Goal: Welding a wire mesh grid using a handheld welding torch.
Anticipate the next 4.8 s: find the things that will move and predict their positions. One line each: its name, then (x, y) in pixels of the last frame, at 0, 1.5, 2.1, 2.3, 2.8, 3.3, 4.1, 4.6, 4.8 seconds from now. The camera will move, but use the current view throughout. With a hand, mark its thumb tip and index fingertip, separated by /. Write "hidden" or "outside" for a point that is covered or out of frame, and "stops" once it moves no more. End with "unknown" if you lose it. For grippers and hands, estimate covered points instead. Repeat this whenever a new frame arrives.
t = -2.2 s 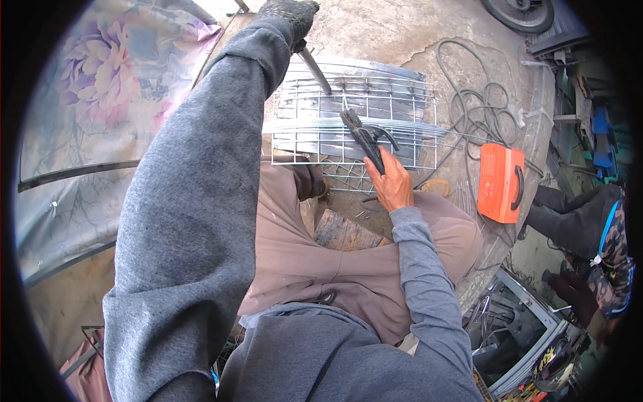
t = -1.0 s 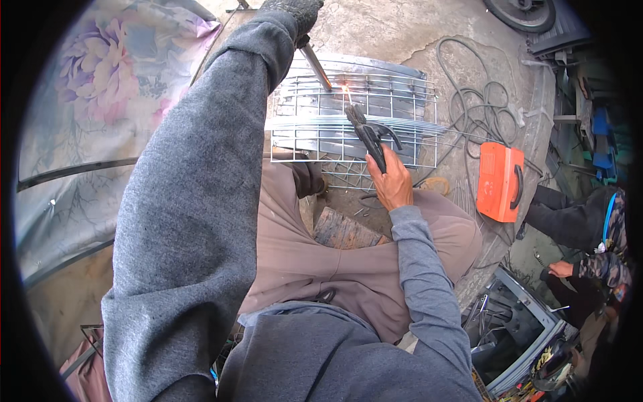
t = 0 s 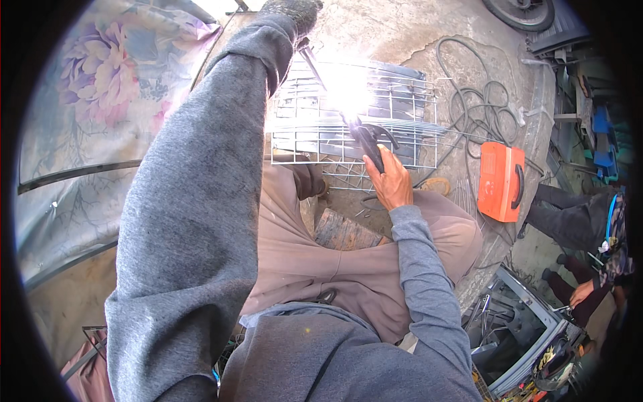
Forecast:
black welding electrode holder: (365, 139) (441, 199) (448, 190) (448, 188) (443, 188) (448, 187) (442, 192) (451, 205) (467, 195)
T-shaped steel hammer: (310, 62) (286, 48) (288, 59) (319, 82) (311, 115) (281, 107) (244, 97) (252, 114) (277, 116)
left hand: outside/(307, 21) outside/(274, 12) (272, 13)/(269, 25) (293, 55)/(282, 51) (241, 116)/(244, 114) (218, 124)/(238, 129) (224, 118)/(230, 126) (227, 147)/(244, 142) (221, 131)/(229, 138)
right hand: (368, 161)/(379, 146) (427, 211)/(441, 206) (430, 201)/(441, 196) (432, 199)/(443, 196) (425, 203)/(438, 197) (432, 203)/(443, 198) (424, 205)/(437, 198) (428, 220)/(444, 213) (440, 207)/(450, 204)

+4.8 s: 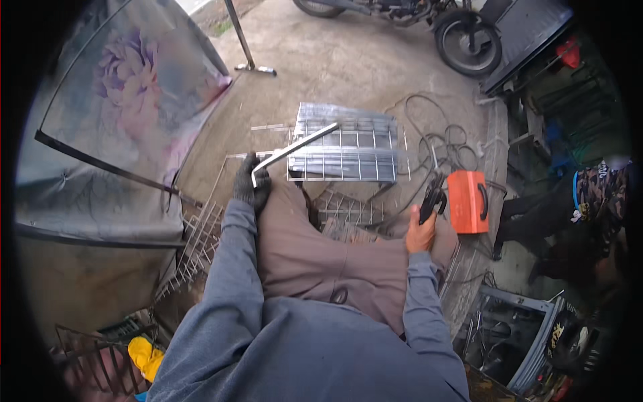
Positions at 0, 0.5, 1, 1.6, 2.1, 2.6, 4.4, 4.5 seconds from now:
black welding electrode holder: (433, 197) (441, 207) (401, 190) (417, 197) (419, 196) (420, 198) (402, 185) (399, 185)
T-shaped steel hammer: (293, 148) (313, 164) (312, 161) (325, 178) (330, 180) (335, 184) (280, 140) (283, 145)
left hand: (250, 154)/(255, 160) (270, 157)/(275, 156) (265, 149)/(277, 153) (296, 169)/(293, 175) (299, 175)/(284, 177) (306, 177)/(292, 178) (242, 145)/(248, 150) (244, 144)/(248, 151)
right hand: (414, 208)/(423, 210) (422, 213)/(428, 215) (395, 205)/(406, 203) (402, 210)/(413, 210) (403, 208)/(414, 210) (403, 210)/(416, 209) (394, 203)/(405, 201) (392, 203)/(403, 201)

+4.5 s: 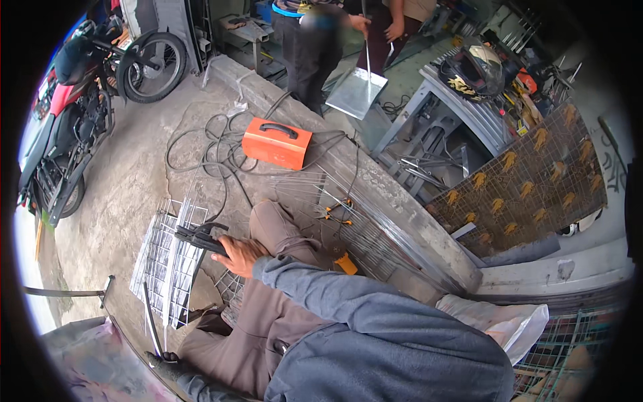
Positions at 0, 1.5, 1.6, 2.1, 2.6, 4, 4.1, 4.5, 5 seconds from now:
black welding electrode holder: (202, 240) (201, 236) (202, 236) (203, 236) (217, 229) (195, 252) stops
T-shaped steel hammer: (152, 322) (155, 328) (157, 325) (160, 324) (164, 319) (169, 327) (168, 326) (160, 328) (140, 318)
left hand: (145, 354)/(152, 352) (149, 357)/(158, 356) (149, 356)/(158, 357) (148, 353)/(157, 354) (152, 350)/(161, 352) (162, 358)/(172, 356) (162, 357)/(171, 356) (158, 357)/(168, 358) (140, 336)/(141, 341)
right hand: (214, 256)/(221, 239) (215, 254)/(222, 239) (215, 254)/(223, 239) (214, 254)/(222, 238) (221, 247)/(229, 234) (200, 276)/(204, 265) stops

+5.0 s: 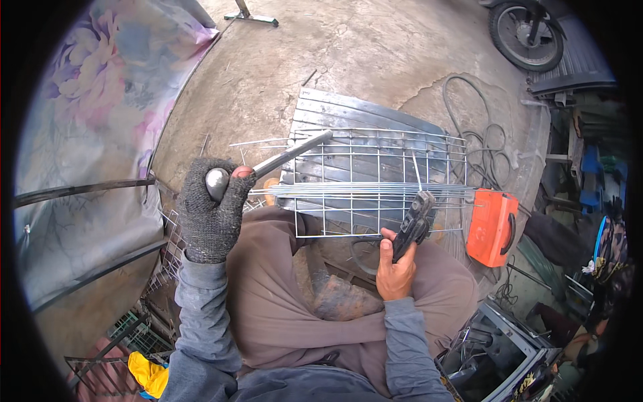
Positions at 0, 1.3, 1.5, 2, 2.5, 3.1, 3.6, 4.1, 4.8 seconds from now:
T-shaped steel hammer: (279, 160) (279, 167) (281, 166) (289, 168) (276, 161) (280, 165) (271, 161) (274, 173) (272, 162)
left hand: (240, 170)/(230, 174) (244, 194)/(227, 193) (245, 191)/(229, 190) (244, 187)/(235, 190) (228, 185)/(221, 186) (236, 180)/(222, 187) (231, 184)/(214, 188) (235, 188)/(218, 193) (239, 183)/(216, 187)

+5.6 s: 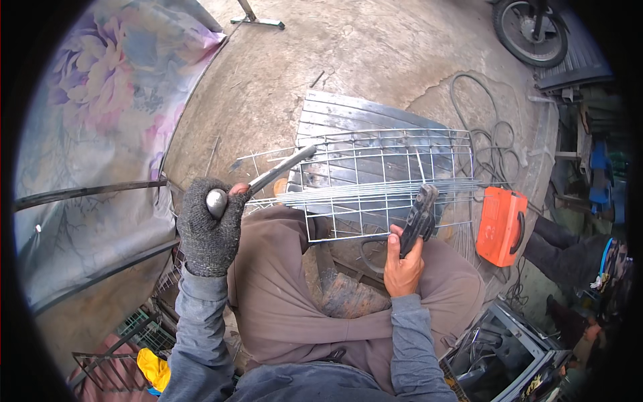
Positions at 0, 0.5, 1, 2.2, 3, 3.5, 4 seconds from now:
black welding electrode holder: (419, 219) (431, 225) (450, 235) (426, 220) stops
T-shaped steel hammer: (271, 174) (306, 187) (392, 205) stops
left hand: (238, 189)/(225, 193) (258, 224)/(260, 224) (351, 196)/(346, 190) (292, 174)/(280, 154) (273, 162)/(269, 159) (245, 159)/(245, 158) (290, 170)/(275, 157)
right hand: (392, 237)/(401, 230) (403, 239)/(409, 231) (417, 241)/(423, 231) (397, 233)/(405, 222) stops

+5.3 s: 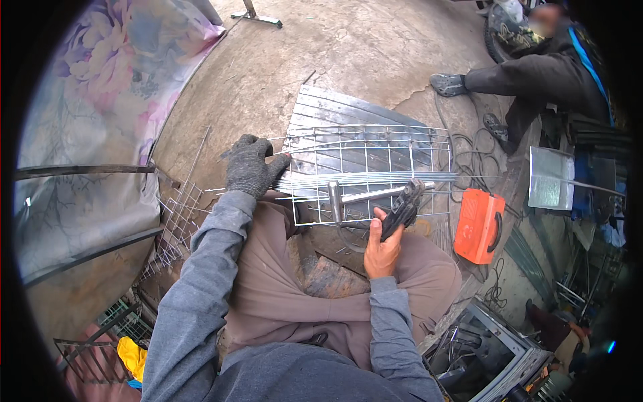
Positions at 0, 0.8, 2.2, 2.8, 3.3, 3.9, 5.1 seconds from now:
black welding electrode holder: (402, 209) (402, 208) (401, 210) (403, 210) (401, 213) (394, 201) (415, 196)
wire mesh grid: (360, 173) (360, 173) (360, 174) (364, 173) (361, 173) (361, 167) (363, 155)
left hand: (283, 157)/(266, 155) (275, 157)/(265, 153) (271, 156)/(264, 143) (270, 157)/(263, 144) (275, 162)/(266, 156) (275, 157)/(264, 142) (338, 174)/(316, 170)
right hand: (375, 221)/(386, 212) (375, 221)/(387, 212) (376, 223)/(384, 214) (376, 222)/(385, 214) (376, 223)/(385, 214) (372, 216)/(379, 209) (391, 205)/(394, 203)

